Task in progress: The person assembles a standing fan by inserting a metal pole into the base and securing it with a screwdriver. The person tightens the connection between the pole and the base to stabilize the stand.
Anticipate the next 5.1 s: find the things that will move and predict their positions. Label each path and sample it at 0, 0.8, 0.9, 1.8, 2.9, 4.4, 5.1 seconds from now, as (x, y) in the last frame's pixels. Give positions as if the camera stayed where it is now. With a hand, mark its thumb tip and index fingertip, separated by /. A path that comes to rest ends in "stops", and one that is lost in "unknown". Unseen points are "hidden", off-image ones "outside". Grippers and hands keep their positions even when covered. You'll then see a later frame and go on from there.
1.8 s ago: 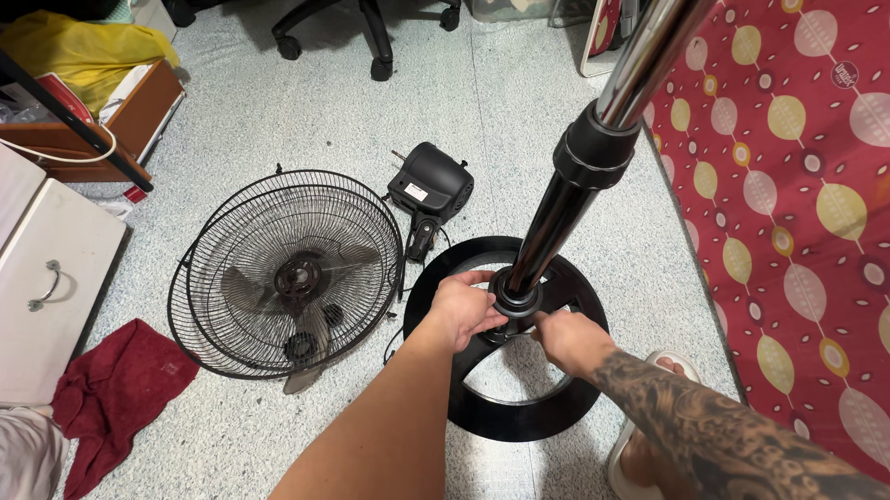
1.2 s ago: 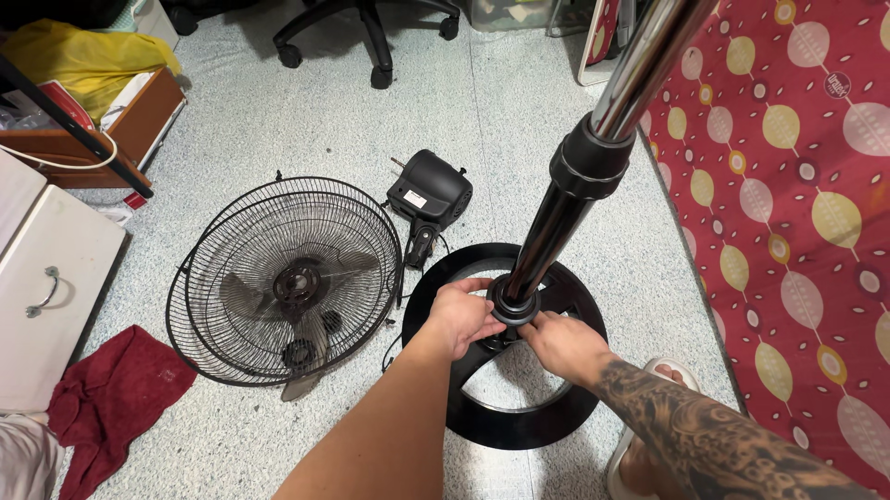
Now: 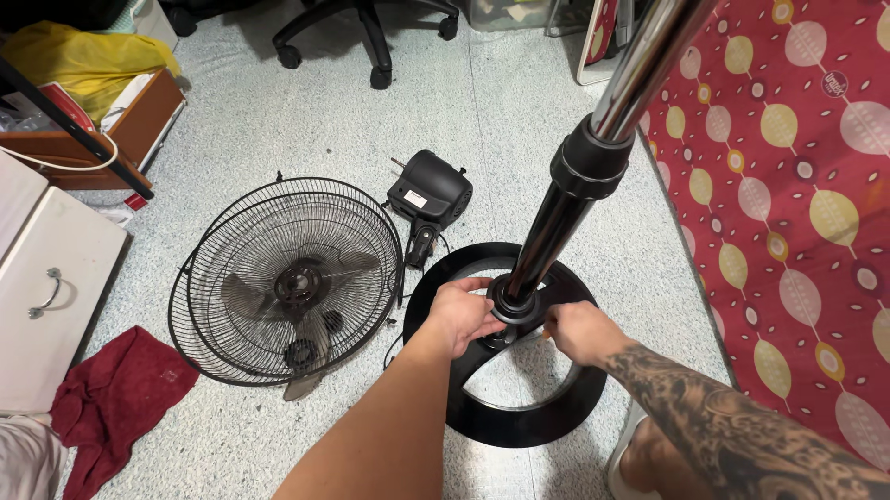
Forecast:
right hand: (552, 330)/(549, 329) (529, 330)/(539, 323) (529, 330)/(539, 324) (546, 336)/(538, 322) (528, 337)/(522, 327) (533, 331)/(537, 334) (538, 326)/(541, 326)

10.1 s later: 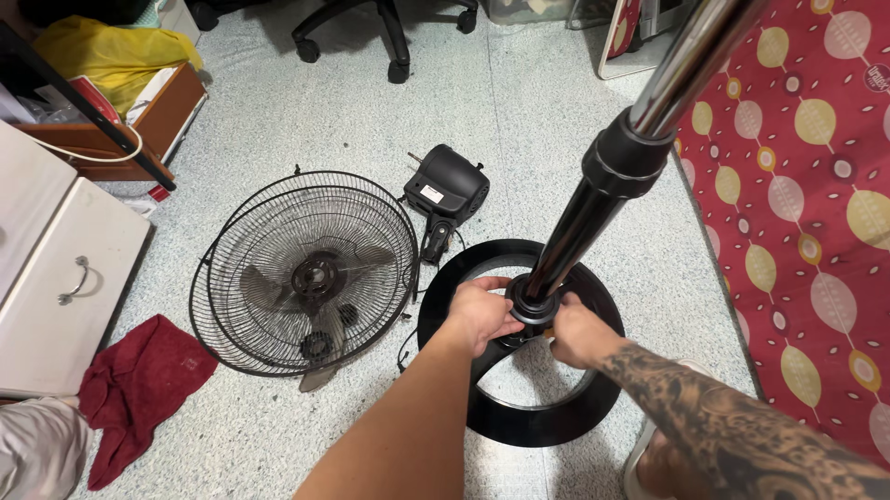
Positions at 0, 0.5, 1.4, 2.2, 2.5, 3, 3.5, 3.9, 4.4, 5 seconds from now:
right hand: (558, 344)/(552, 328) (537, 334)/(543, 325) (543, 324)/(571, 333) (548, 331)/(558, 329) (550, 337)/(558, 333) (543, 343)/(555, 339) (538, 339)/(558, 337) (546, 338)/(552, 322) (545, 332)/(551, 308) (563, 338)/(561, 310)

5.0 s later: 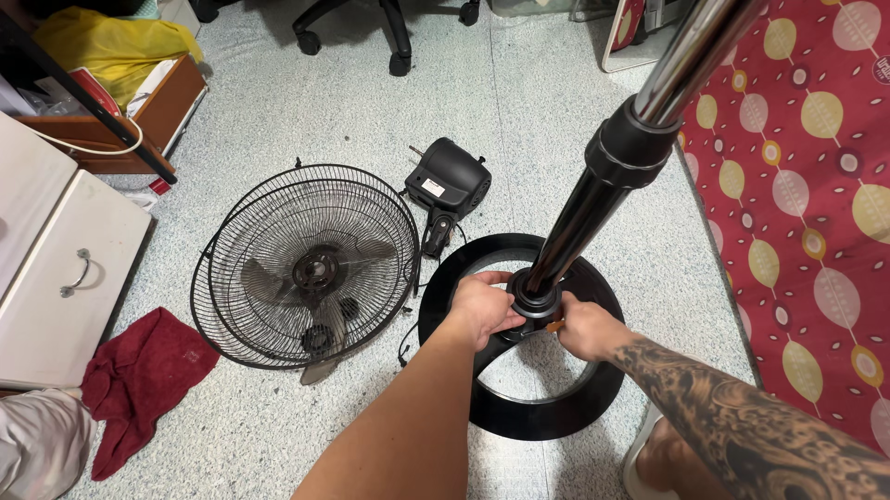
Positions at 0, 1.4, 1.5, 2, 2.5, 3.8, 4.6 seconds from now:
right hand: (567, 333)/(564, 304) (552, 339)/(557, 329) (554, 335)/(559, 328) (556, 329)/(549, 325) (553, 330)/(545, 323) (553, 332)/(552, 327) (557, 334)/(551, 334)

